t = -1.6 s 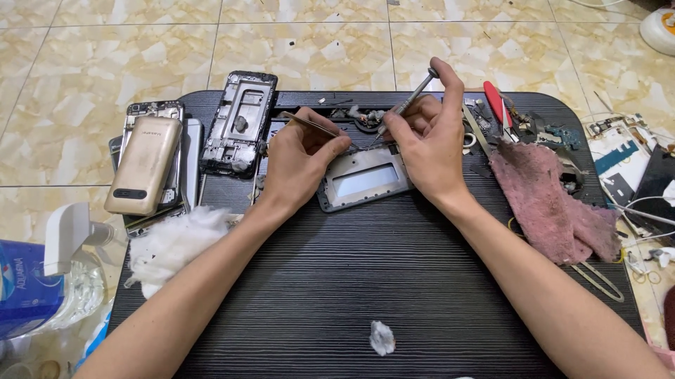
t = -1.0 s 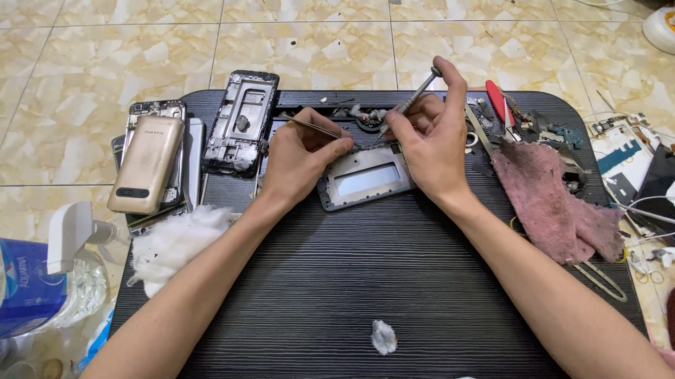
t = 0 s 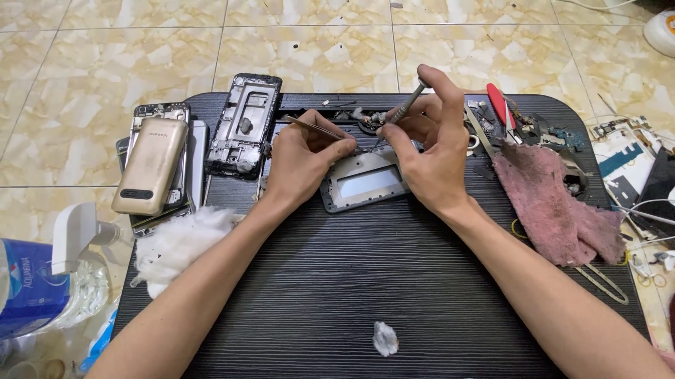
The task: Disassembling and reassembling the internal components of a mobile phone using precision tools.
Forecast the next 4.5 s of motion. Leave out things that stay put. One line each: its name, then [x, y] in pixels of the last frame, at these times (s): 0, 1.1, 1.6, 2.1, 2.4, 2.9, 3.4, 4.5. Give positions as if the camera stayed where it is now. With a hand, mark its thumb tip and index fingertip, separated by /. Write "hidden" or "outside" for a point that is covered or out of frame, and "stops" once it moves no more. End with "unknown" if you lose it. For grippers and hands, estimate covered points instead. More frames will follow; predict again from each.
right hand: [388, 131]/[422, 71] [384, 126]/[423, 69] [389, 131]/[420, 73] [396, 130]/[426, 67] [392, 128]/[425, 65] [394, 128]/[430, 63] [389, 127]/[419, 59] [397, 120]/[442, 58]

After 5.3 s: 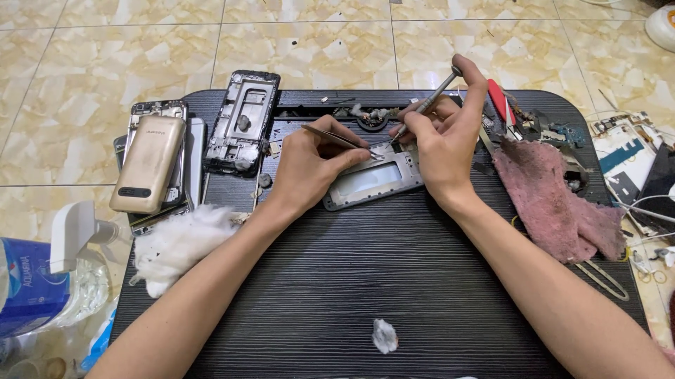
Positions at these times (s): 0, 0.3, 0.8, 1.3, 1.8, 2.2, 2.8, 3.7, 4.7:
metal tweezers: [340, 140] [340, 140] [317, 131] [277, 132] [275, 135] [275, 132] [297, 163] [328, 209] [328, 209]
grey phone midframe with rectangular cutout: [370, 177] [370, 176] [367, 176] [367, 176] [367, 176] [367, 176] [372, 174] [367, 177] [372, 163]
phone back housing with pale blue interior: [370, 181] [370, 180] [367, 180] [367, 180] [367, 180] [367, 180] [371, 179] [365, 179] [366, 165]
left hand: [367, 157]/[361, 149] [366, 154]/[359, 146] [353, 144]/[344, 138] [312, 131]/[306, 132] [308, 133]/[298, 136] [317, 130]/[312, 128] [376, 206]/[350, 147] [352, 200]/[331, 158] [346, 181]/[316, 159]
right hand: [414, 118]/[455, 59] [411, 120]/[451, 59] [409, 118]/[450, 58] [406, 118]/[449, 58] [405, 118]/[448, 60] [414, 114]/[460, 58] [422, 114]/[468, 57] [409, 118]/[437, 66] [424, 107]/[464, 60]

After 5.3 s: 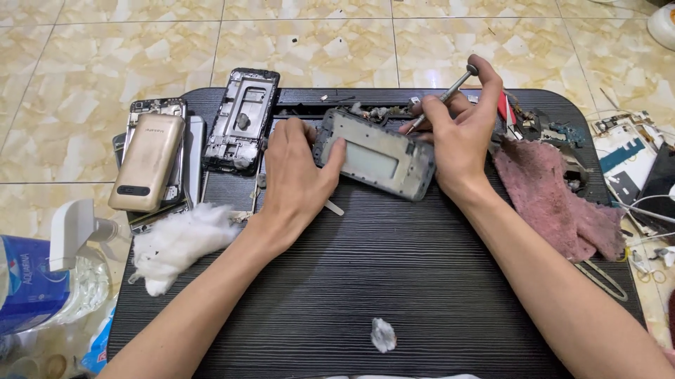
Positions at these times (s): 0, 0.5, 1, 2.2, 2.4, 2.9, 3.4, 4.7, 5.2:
silver precision screwdriver: [443, 99] [454, 95] [450, 97] [450, 97] [444, 99] [458, 97] [455, 92] [450, 95] [445, 104]
grey phone midframe with rectangular cutout: [373, 158] [361, 146] [338, 137] [360, 148] [366, 155] [366, 156] [366, 156] stops
phone back housing with pale blue interior: [370, 163] [358, 150] [337, 144] [358, 154] [364, 161] [362, 163] [363, 164] stops
left hand: [339, 142]/[311, 141] [327, 134]/[315, 102] [303, 130]/[279, 99] [371, 176]/[325, 122] [375, 183]/[339, 127] [380, 181]/[343, 127] [382, 179]/[339, 129] [384, 183]/[341, 134] [388, 181]/[341, 131]
right hand: [430, 104]/[472, 58] [441, 95]/[488, 65] [444, 92]/[486, 61] [441, 94]/[478, 59] [433, 99]/[469, 57] [450, 93]/[496, 62] [435, 93]/[490, 55] [426, 98]/[479, 56] [437, 96]/[468, 79]

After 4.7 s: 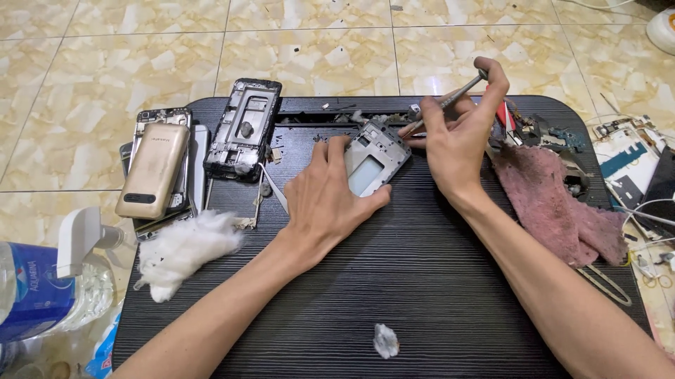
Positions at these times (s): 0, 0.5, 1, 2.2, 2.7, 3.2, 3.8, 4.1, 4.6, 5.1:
silver precision screwdriver: [448, 101] [445, 109] [448, 107] [445, 110] [452, 110] [410, 117] stops
left hand: [385, 188]/[342, 140] [389, 186]/[342, 137] [386, 184]/[342, 133] [376, 186]/[354, 129] [374, 190]/[350, 137] [378, 192]/[356, 136] [385, 193]/[350, 139] [389, 192]/[354, 139] stops
right hand: [426, 105]/[476, 63] [436, 102]/[466, 85] [429, 104]/[473, 74] [426, 111]/[470, 72] [442, 108]/[482, 70] [387, 129]/[395, 121] [377, 138]/[382, 123] [380, 130]/[380, 121] [385, 126]/[382, 123] [390, 123]/[380, 119]

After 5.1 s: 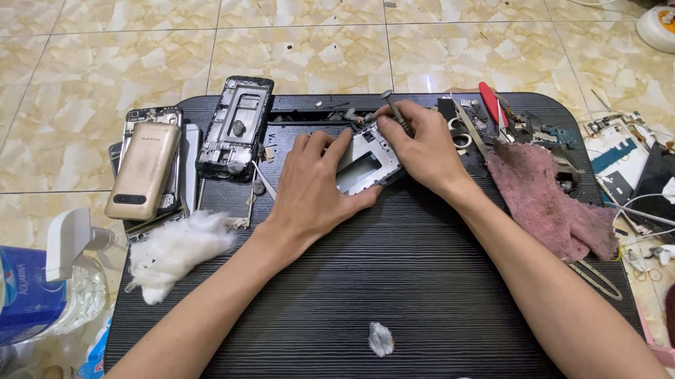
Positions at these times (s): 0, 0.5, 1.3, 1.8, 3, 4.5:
silver precision screwdriver: [399, 116] [404, 107] [408, 104] [406, 112] [430, 110] [408, 116]
grey phone midframe with rectangular cutout: [361, 164] [347, 156] [310, 138] [269, 124] [239, 124] [229, 146]
phone back housing with pale blue interior: [360, 172] [376, 179] [356, 177] [351, 177] [356, 179] [366, 179]
left hand: [380, 186]/[347, 133] [368, 174]/[333, 123] [336, 152]/[298, 115] [299, 139]/[264, 105] [263, 140]/[246, 118] [364, 162]/[366, 158]
right hand: [383, 121]/[373, 117] [391, 111]/[382, 109] [395, 110]/[386, 115] [392, 136]/[393, 127] [435, 86]/[413, 97] [411, 99]/[404, 113]

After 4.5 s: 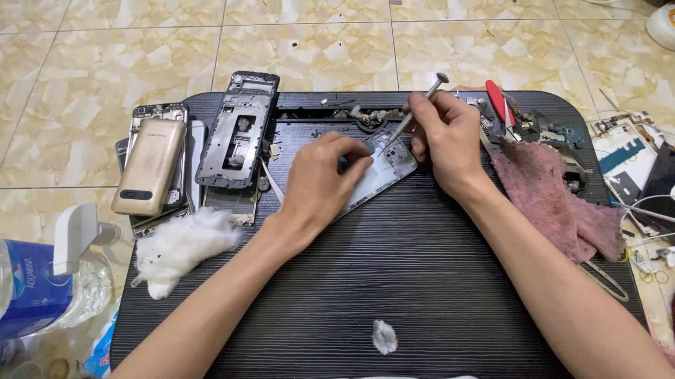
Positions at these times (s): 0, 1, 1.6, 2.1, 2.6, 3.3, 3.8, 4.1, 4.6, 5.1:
silver precision screwdriver: [411, 114] [412, 114] [409, 113] [409, 113] [409, 113] [409, 115] [404, 117] [417, 110] [437, 121] [421, 124]
phone back housing with pale blue interior: [369, 177] [366, 175] [365, 174] [355, 177] [355, 177] [356, 173] [357, 173] [357, 173] [353, 156] [368, 159]
narrow teal circuit board: [345, 161] [349, 156] [348, 153] [294, 117] [256, 121] [242, 138] stops
left hand: [367, 160]/[369, 156] [358, 163]/[348, 143] [360, 157]/[353, 143] [308, 125]/[294, 110] [264, 128]/[253, 113] [373, 194]/[343, 148] [374, 194]/[345, 147] [375, 192]/[345, 146] [377, 176]/[324, 138] [344, 146]/[317, 134]
right hand: [415, 96]/[407, 111] [415, 96]/[414, 107] [410, 98]/[413, 106] [411, 97]/[412, 103] [411, 97]/[411, 103] [412, 99]/[412, 104] [407, 104]/[408, 107] [424, 93]/[422, 99] [444, 86]/[434, 107] [405, 106]/[404, 102]

